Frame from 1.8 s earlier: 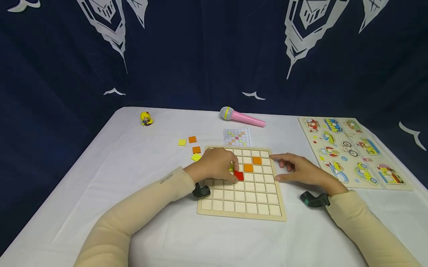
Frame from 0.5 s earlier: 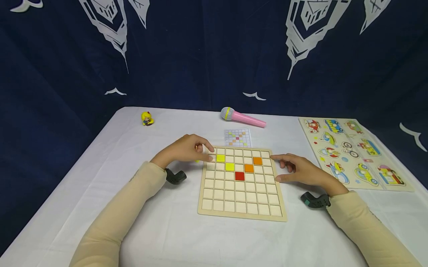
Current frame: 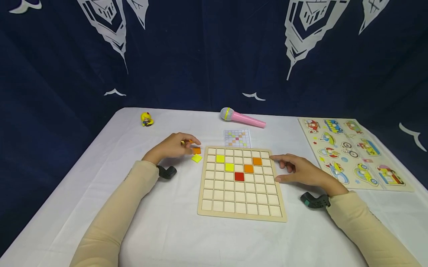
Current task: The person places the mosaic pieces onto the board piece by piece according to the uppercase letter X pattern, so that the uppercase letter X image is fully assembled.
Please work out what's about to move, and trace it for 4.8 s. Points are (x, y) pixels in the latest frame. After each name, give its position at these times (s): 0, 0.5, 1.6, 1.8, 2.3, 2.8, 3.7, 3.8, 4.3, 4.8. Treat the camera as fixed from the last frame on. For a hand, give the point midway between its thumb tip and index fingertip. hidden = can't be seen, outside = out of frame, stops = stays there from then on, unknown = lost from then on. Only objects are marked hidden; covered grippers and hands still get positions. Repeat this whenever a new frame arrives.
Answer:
orange square tile: (197, 151) (196, 150) (191, 148) (194, 147) (206, 153) (219, 166) (229, 183) stops
left hand: (200, 148) (199, 150) (193, 148) (196, 148) (207, 154) (220, 166) (229, 183) stops

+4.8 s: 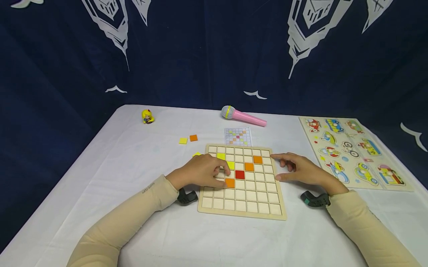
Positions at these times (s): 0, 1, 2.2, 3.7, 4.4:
yellow square tile: (183, 140) hidden (183, 141) (199, 140) (222, 152)
left hand: (231, 181) (196, 139) (186, 141) (203, 142) (225, 154)

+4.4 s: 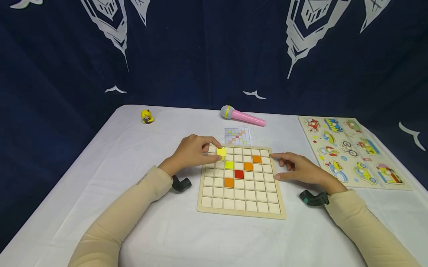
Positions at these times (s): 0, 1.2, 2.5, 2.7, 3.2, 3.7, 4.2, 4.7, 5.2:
yellow square tile: (221, 152) (247, 180) (250, 184) stops
left hand: (225, 153) (252, 182) (235, 168) (223, 161) (207, 150) (198, 140) stops

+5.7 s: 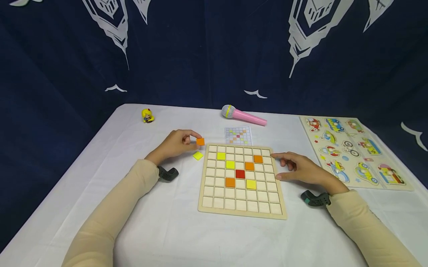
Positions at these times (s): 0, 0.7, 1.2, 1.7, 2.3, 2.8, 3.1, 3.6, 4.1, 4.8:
orange square tile: (201, 142) (213, 162) (219, 179) (220, 189) stops
yellow square tile: (198, 156) (198, 156) (198, 156) (198, 156) (198, 156) (198, 156) (198, 156) (198, 156) (198, 155) (214, 158)
left hand: (204, 143) (218, 164) (223, 181) (223, 192) (221, 192) (212, 160) (202, 153) (201, 154) (201, 156) (217, 160)

